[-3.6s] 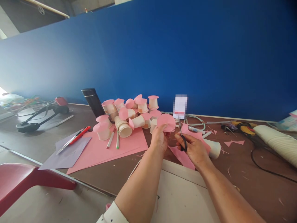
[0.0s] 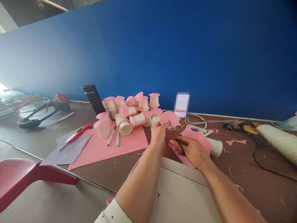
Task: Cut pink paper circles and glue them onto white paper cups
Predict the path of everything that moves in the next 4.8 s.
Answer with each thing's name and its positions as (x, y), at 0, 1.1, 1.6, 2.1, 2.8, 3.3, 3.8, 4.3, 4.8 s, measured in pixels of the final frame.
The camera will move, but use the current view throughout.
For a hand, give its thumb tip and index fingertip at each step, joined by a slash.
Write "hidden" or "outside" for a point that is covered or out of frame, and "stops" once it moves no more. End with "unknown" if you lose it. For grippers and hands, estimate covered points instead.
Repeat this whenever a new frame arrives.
pink paper circle: (169, 120) (168, 121) (170, 122) (171, 123) (172, 123) (169, 125) (181, 134) (180, 137) (173, 127)
black-handled scissors: (178, 140) (178, 142) (210, 145) (243, 148) (243, 161) hidden hidden hidden hidden
white paper cup with pink top: (215, 147) (215, 147) (215, 147) (215, 147) (215, 147) (188, 127) (170, 114) (157, 105) (157, 105)
left hand: (168, 120)/(167, 123) (168, 121)/(167, 124) (170, 122)/(168, 123) (172, 123)/(169, 124) (173, 123)/(169, 124) (169, 126)/(166, 125) (180, 136)/(179, 134) (179, 138)/(180, 137) (173, 129)/(173, 129)

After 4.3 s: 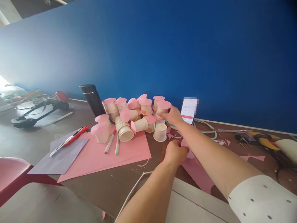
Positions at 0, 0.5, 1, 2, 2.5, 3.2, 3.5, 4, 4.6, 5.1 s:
pink paper circle: (187, 149) (180, 137) (184, 136) (193, 153) (196, 161) (196, 150) stops
pink paper sheet with cut-out edges: (200, 172) (200, 172) (200, 167) (270, 152) stops
white glue stick: (206, 138) (206, 138) (206, 138) (206, 138) (205, 138) (205, 133) (204, 150) (214, 147) (228, 125) (200, 138)
clear glue stick cap: hidden hidden hidden hidden hidden hidden hidden hidden (232, 113) (196, 134)
white marker with lilac cap: (230, 156) (230, 156) (230, 156) (230, 156) (230, 156) (230, 156) (211, 165) (215, 152) (246, 165) (246, 165)
left hand: (188, 151)/(188, 148) (180, 139)/(180, 139) (180, 137)/(179, 136) (186, 150)/(179, 141) (181, 150)/(181, 147) (186, 160)/(181, 156) (181, 162)/(185, 157) (184, 169)/(183, 160) (187, 156)/(184, 150) (177, 138)/(179, 135)
right hand: (159, 114)/(164, 108) (183, 116)/(184, 115) (196, 164)/(198, 152) (217, 146)/(212, 140) (213, 140)/(211, 133) (206, 136)/(206, 133) (201, 149)/(202, 151) (213, 148)/(215, 148) (227, 121)/(223, 123) (201, 138)/(201, 139)

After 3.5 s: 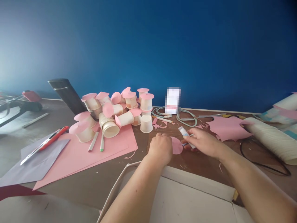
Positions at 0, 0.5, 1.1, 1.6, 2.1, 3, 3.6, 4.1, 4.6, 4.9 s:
pink paper circle: (175, 146) (175, 146) (175, 146) (175, 146) (175, 146) (175, 146) (175, 146) (175, 146) (174, 134) (174, 135)
white glue stick: (186, 136) (194, 131) (201, 108) (182, 125) (180, 127) (182, 127) (186, 126) (188, 126) (186, 126) (189, 126)
clear glue stick cap: hidden hidden (203, 97) (178, 121) (171, 125) hidden hidden (172, 144) stops
white marker with lilac cap: (187, 146) (194, 135) (220, 143) stops
left hand: (165, 148)/(170, 144) (168, 154)/(167, 147) (171, 143)/(168, 138) (161, 127)/(164, 124) (172, 128)/(172, 123) (165, 124)/(168, 133) (173, 140)/(168, 142) (165, 134)/(167, 134) (166, 143)/(170, 143) (167, 143)/(171, 144)
right hand: (182, 134)/(183, 136) (192, 132)/(194, 133) (197, 104)/(196, 107) (181, 124)/(182, 125) (178, 126)/(179, 125) (179, 123)/(180, 125) (185, 122)/(185, 126) (185, 122)/(185, 126) (183, 123)/(181, 130) (185, 122)/(186, 127)

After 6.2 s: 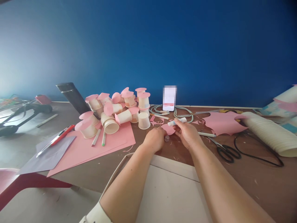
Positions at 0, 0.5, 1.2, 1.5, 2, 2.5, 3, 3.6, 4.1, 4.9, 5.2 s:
clear glue stick cap: (167, 138) (167, 138) (166, 141) (154, 139) (136, 135) hidden hidden hidden hidden hidden hidden
left hand: (164, 138)/(167, 140) (164, 137)/(167, 138) (164, 139)/(166, 138) (169, 134)/(169, 133) (165, 135)/(167, 133) (170, 135)/(168, 135) (171, 135)/(168, 135) (165, 133)/(167, 133) (165, 131)/(168, 130) (165, 131)/(169, 131) (166, 137)/(168, 137)

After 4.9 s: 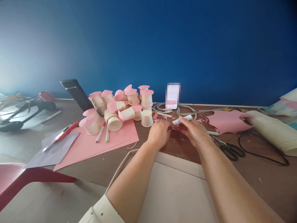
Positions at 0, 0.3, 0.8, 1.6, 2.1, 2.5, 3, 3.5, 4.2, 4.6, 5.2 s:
pink paper circle: (174, 128) (173, 131) (173, 130) (172, 130) (170, 132) stops
white glue stick: (182, 120) (182, 120) (182, 120) (188, 117) (182, 120) (176, 125) (174, 128) (174, 130) (177, 124) (172, 129) (172, 128)
left hand: (169, 129)/(172, 129) (170, 135)/(172, 135) (170, 130)/(172, 128) (173, 128)/(174, 128) (171, 127)/(169, 131) stops
right hand: (178, 117)/(180, 119) (178, 118)/(178, 119) (177, 117)/(180, 119) (184, 114)/(185, 119) (177, 118)/(179, 123) (171, 126)/(173, 128) (169, 131)/(170, 131) (172, 133)/(172, 133) (172, 124)/(175, 127) (168, 131)/(171, 132) (169, 130)/(172, 131)

